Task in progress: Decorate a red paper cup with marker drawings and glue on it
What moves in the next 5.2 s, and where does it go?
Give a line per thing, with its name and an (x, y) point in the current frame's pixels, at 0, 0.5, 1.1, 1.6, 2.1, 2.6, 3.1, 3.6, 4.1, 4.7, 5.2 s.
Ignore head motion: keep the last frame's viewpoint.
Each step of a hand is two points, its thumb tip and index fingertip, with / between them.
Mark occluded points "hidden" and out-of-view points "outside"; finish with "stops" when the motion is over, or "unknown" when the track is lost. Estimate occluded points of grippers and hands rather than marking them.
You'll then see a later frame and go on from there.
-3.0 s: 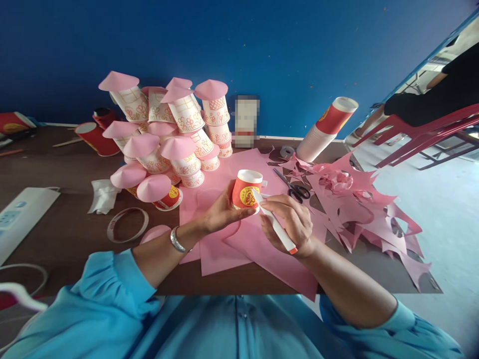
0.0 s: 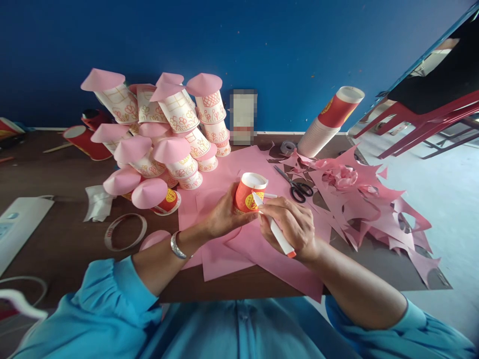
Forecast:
white pen with red end: (275, 227) (275, 229) (277, 227) (284, 228) (285, 224) (287, 222) (283, 223) (282, 222) (283, 225) stops
left hand: (264, 215)/(250, 191) (264, 214)/(249, 193) (263, 213)/(250, 190) (264, 213)/(250, 189) (261, 210)/(259, 184) (260, 210)/(258, 183) (260, 212)/(263, 181) (260, 212)/(265, 183) (260, 211)/(265, 180) (260, 212)/(265, 183) (255, 208)/(262, 182)
right hand: (263, 210)/(257, 214) (264, 211)/(257, 215) (266, 209)/(258, 211) (271, 209)/(264, 212) (271, 208)/(265, 208) stops

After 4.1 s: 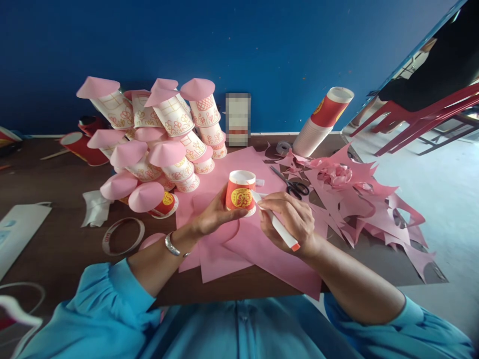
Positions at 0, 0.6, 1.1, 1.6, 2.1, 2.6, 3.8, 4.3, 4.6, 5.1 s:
left hand: (255, 211)/(260, 180) (255, 212)/(260, 184) (251, 208)/(258, 182) (256, 212)/(255, 183) (256, 215)/(249, 190) (256, 212)/(250, 187) (255, 213)/(249, 188) (255, 212)/(249, 187) (256, 212)/(254, 185) (245, 204)/(246, 183)

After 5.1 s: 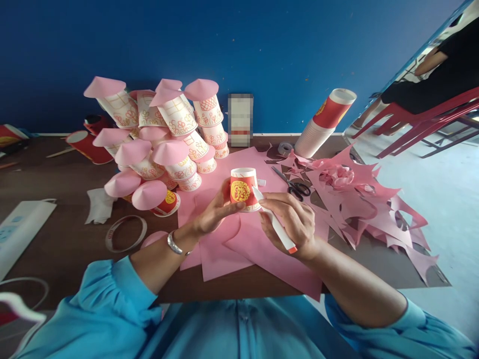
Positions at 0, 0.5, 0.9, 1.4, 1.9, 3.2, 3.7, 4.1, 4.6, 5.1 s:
left hand: (247, 203)/(247, 183) (255, 210)/(253, 186) (257, 213)/(254, 186) (256, 211)/(253, 187) (256, 211)/(254, 188) (253, 210)/(256, 187) stops

